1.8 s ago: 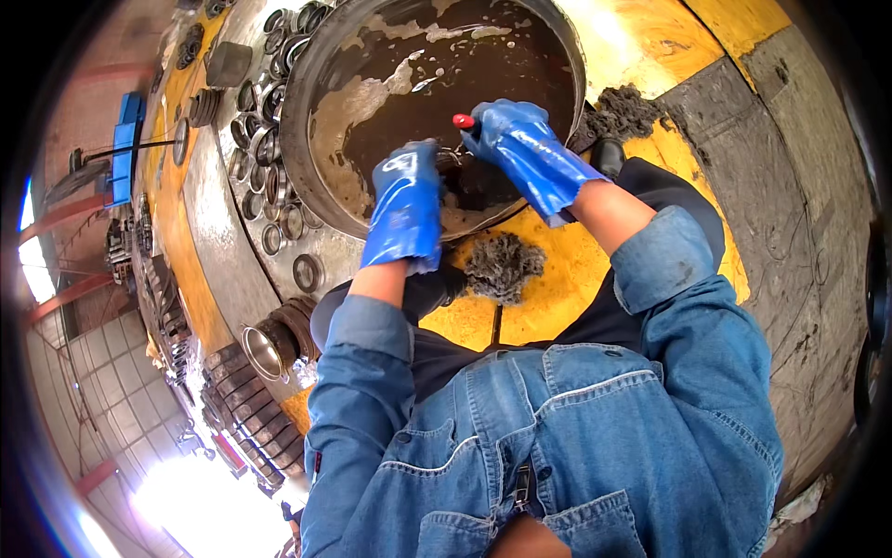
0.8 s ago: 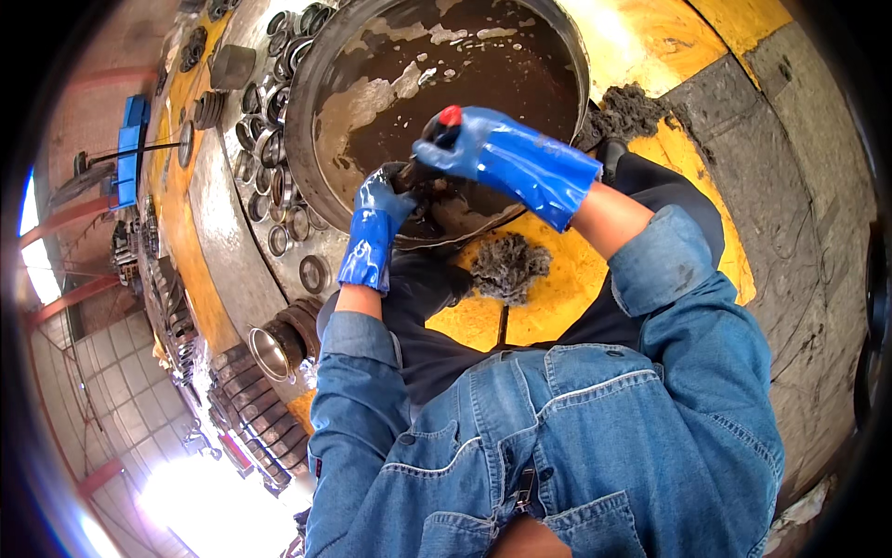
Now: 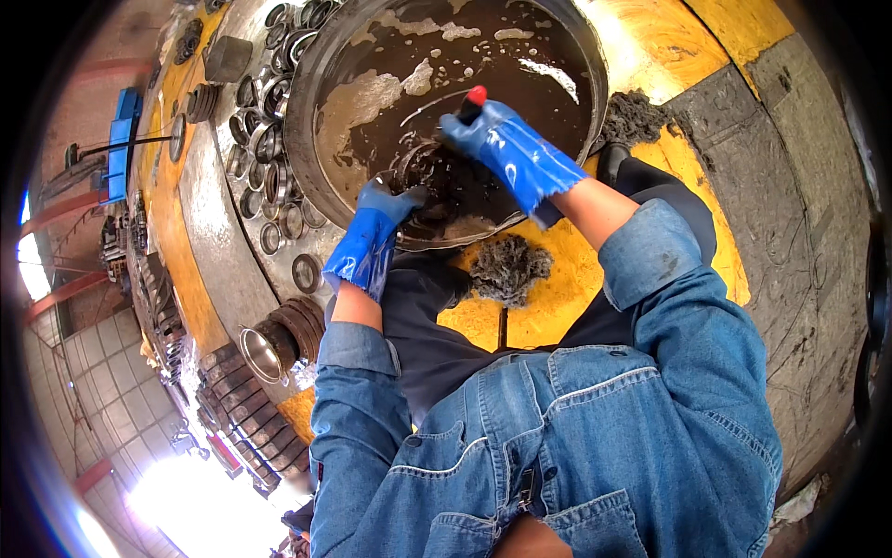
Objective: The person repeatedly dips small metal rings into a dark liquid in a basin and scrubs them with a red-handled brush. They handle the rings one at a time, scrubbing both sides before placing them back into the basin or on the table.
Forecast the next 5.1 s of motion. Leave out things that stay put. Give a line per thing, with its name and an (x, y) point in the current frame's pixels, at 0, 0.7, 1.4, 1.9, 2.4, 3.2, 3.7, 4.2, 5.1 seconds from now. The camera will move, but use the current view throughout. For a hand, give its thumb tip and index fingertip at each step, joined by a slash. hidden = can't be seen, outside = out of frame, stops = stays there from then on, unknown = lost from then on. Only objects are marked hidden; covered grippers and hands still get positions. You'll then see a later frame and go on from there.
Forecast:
black brush with red-tipped handle: (464, 116) (479, 118) (470, 204) (453, 167) (462, 184) (485, 145) (475, 183) (453, 145) (480, 187)
metal bearing ring: (422, 179) (425, 176) (429, 179) (439, 173) (437, 169) (448, 166) stops
left hand: (422, 193)/(408, 178) (424, 185)/(418, 177) (404, 165)/(411, 167) (417, 161)/(411, 175) (418, 159)/(413, 169) (424, 155)/(423, 164) stops
right hand: (439, 125)/(458, 131) (455, 121)/(481, 131) (450, 214)/(450, 200) (438, 189)/(465, 179) (444, 176)/(428, 163) (468, 126)/(468, 137) (445, 174)/(448, 161) (436, 170)/(449, 173) (446, 176)/(447, 156)

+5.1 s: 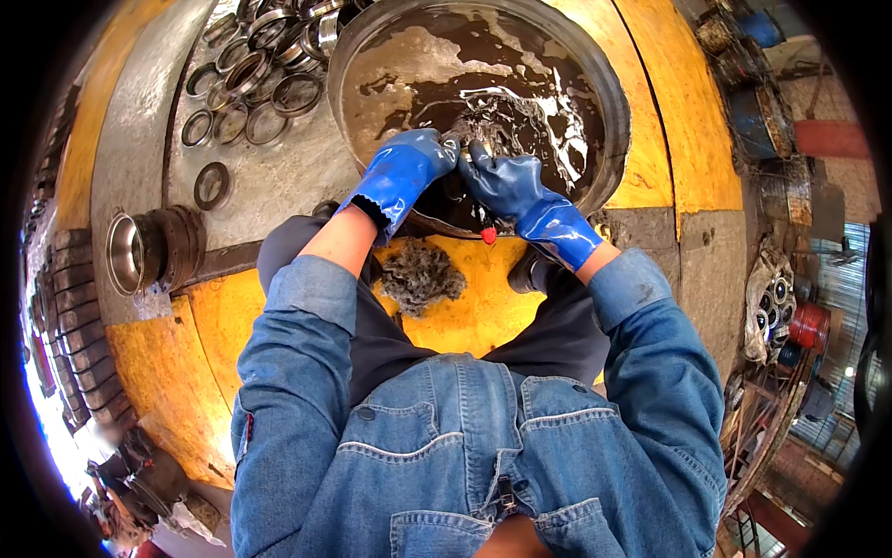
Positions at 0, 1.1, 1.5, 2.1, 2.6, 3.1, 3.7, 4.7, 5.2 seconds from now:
black brush with red-tipped handle: (484, 195) (441, 177) (486, 162) (495, 163) (461, 160) (486, 158) (497, 169) (469, 159) (465, 150)
metal bearing ring: (457, 159) (444, 160) (429, 158) (440, 154) (437, 165) (433, 159) (433, 154) (423, 160) (429, 171)
left hand: (457, 143)/(436, 145) (436, 149)/(423, 149) (447, 131)/(425, 129) (445, 151)/(411, 143) (462, 144)/(436, 135) (441, 148)/(409, 140) (438, 149)/(401, 143) (432, 148)/(403, 142) (442, 150)/(404, 140)
right hand: (466, 169)/(469, 154) (434, 184)/(447, 181) (486, 144)/(471, 157) (489, 161)/(474, 180) (457, 174)/(456, 174) (477, 170)/(468, 181) (490, 164)/(478, 177) (464, 177)/(462, 180) (462, 160)/(469, 154)

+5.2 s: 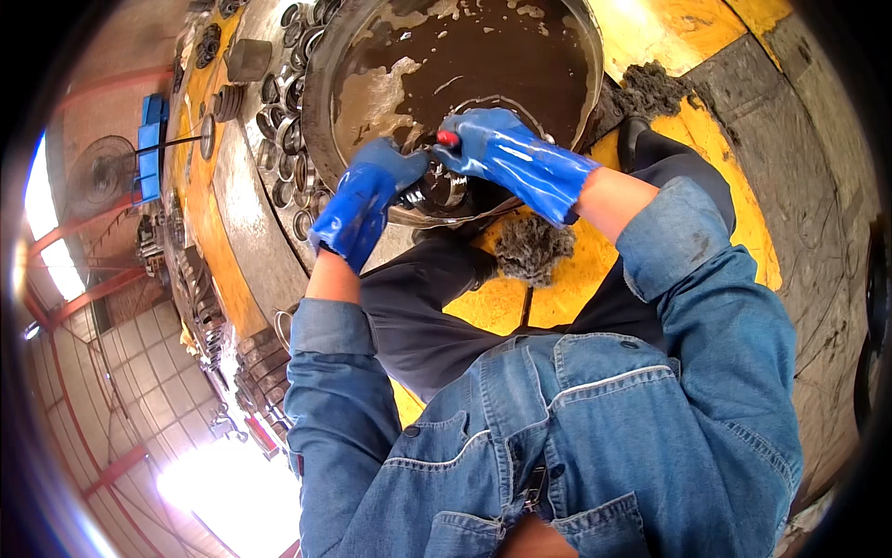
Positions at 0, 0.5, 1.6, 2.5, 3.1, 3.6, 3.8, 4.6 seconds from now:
black brush with red-tipped handle: (440, 144) (480, 115) (467, 143) (443, 155) (477, 131) (472, 137) (459, 137) (450, 151)
metal bearing ring: (436, 176) (448, 159) (445, 158) (427, 168) (451, 154) (439, 156) (445, 161) (441, 166)
left hand: (425, 157)/(403, 167) (435, 157)/(415, 162) (440, 142)/(435, 146) (426, 140)/(425, 144) (440, 147)/(422, 154) (434, 160)/(411, 172) (434, 147)/(420, 153) (436, 154)/(426, 151)
right hand: (443, 154)/(450, 141) (469, 125)/(490, 120) (455, 134)/(455, 155) (454, 164)/(462, 163) (466, 155)/(475, 157) (458, 151)/(464, 167) (456, 160)/(467, 159) (452, 167)/(461, 163)

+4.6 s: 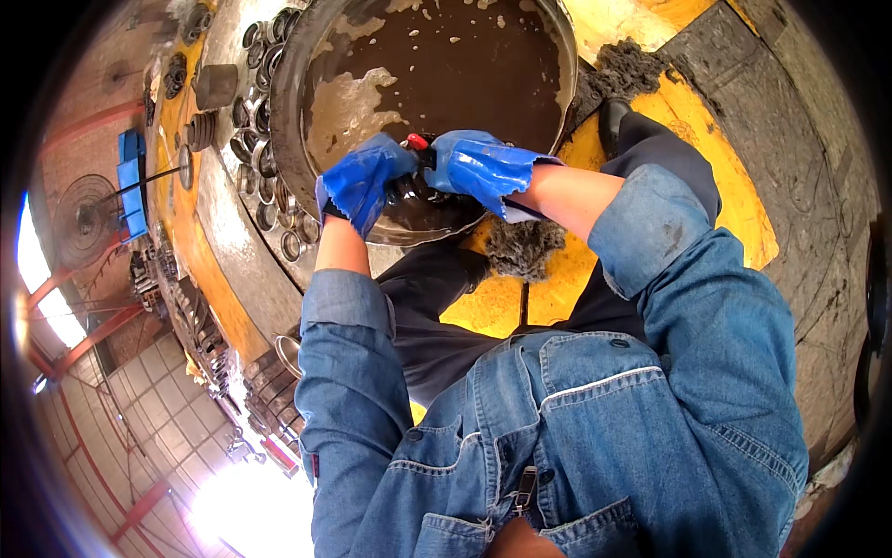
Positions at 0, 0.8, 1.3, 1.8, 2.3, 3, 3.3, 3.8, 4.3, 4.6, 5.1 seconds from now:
black brush with red-tipped handle: (428, 158) (420, 181) (450, 117) (448, 130) (467, 97) (451, 96) (432, 113) (441, 187) (433, 162) (422, 183) (434, 147)
metal bearing ring: (421, 173) (415, 192) (427, 176) (427, 161) (432, 160) (424, 168) (424, 172) (421, 166) (422, 164) (416, 174) (405, 162)
left hand: (414, 162)/(404, 159) (398, 180)/(388, 185) (420, 177)/(399, 167) (396, 177)/(379, 147) (428, 167)/(416, 171) (422, 181)/(414, 169) (394, 162)/(406, 167) (403, 160)/(412, 172) (412, 170)/(394, 179) (401, 173)/(387, 181) (392, 165)/(373, 173)
right hand: (432, 174)/(441, 168) (423, 181)/(415, 162) (456, 141)/(466, 141) (438, 152)/(455, 147) (440, 106)/(462, 108) (426, 112)/(450, 116) (408, 126)/(419, 127) (445, 201)/(454, 188) (437, 178)/(450, 165) (435, 169)/(426, 156) (421, 153)/(440, 167)

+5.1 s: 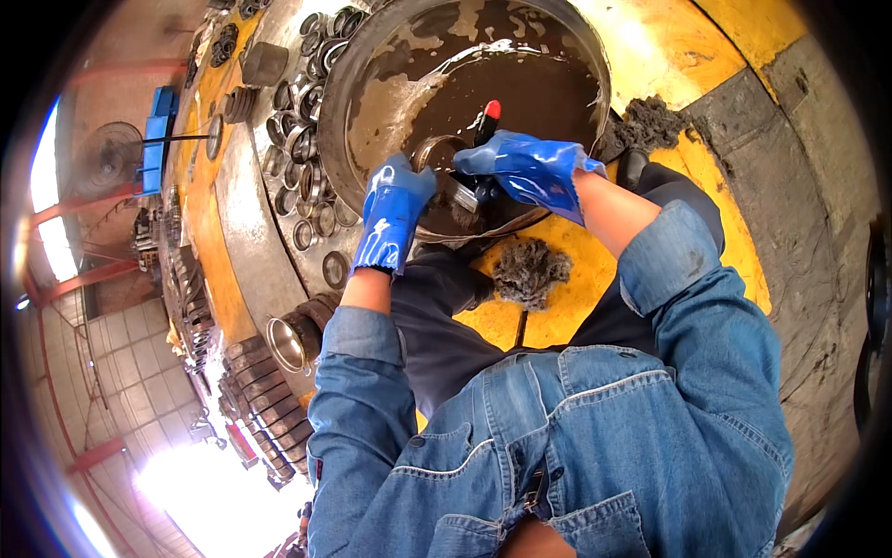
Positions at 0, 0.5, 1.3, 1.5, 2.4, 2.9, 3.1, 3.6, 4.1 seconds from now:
black brush with red-tipped handle: (477, 156) (545, 157) (578, 136) (564, 145) (563, 145) (560, 149) (564, 149) (563, 146) (575, 142)
metal bearing ring: (443, 167) (445, 161) (484, 179) (478, 186) (477, 186) (477, 187) (474, 189) (479, 185) (484, 183)
left hand: (431, 166)/(411, 171) (429, 166)/(436, 168) (461, 194)/(473, 173) (462, 200)/(473, 181) (466, 193)/(473, 188) (467, 184)/(470, 192) (465, 182)/(468, 195) (470, 184)/(472, 190) (462, 196)/(476, 183)
right hand: (465, 158)/(477, 175) (527, 156)/(548, 156) (547, 147)/(565, 141) (540, 153)/(561, 145) (540, 155)/(561, 150) (537, 155)/(559, 152) (540, 156)/(560, 151) (540, 156)/(557, 150) (550, 152)/(566, 147)

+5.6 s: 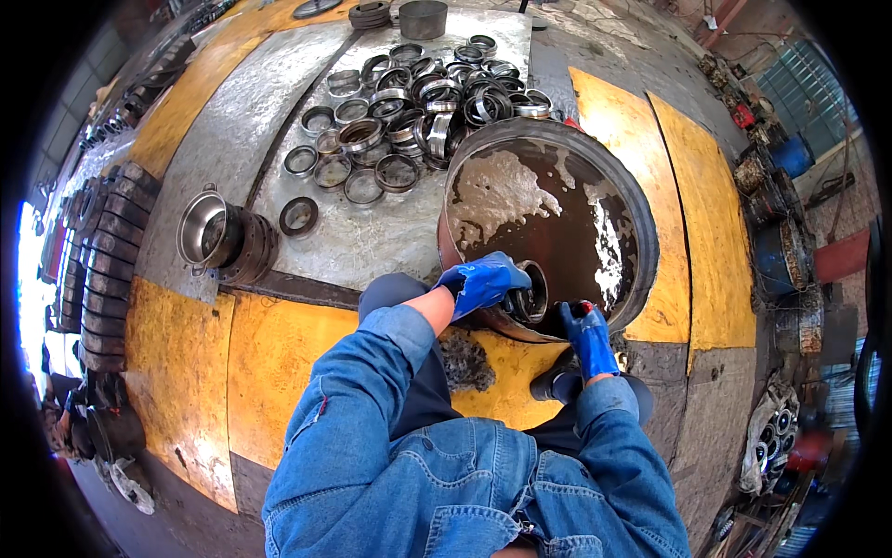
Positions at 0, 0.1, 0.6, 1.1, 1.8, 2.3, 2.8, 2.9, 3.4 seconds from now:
metal bearing ring: (525, 292) (525, 292) (522, 291) (524, 290) (527, 291) (526, 291) (527, 290) (528, 290) (538, 238)
left hand: (506, 285)/(521, 287) (506, 285)/(521, 287) (527, 284)/(512, 286) (526, 283)/(516, 284) (526, 290)/(518, 284) (520, 286)/(519, 286) (512, 283)/(523, 287) (512, 284)/(523, 287) (529, 227)/(524, 232)

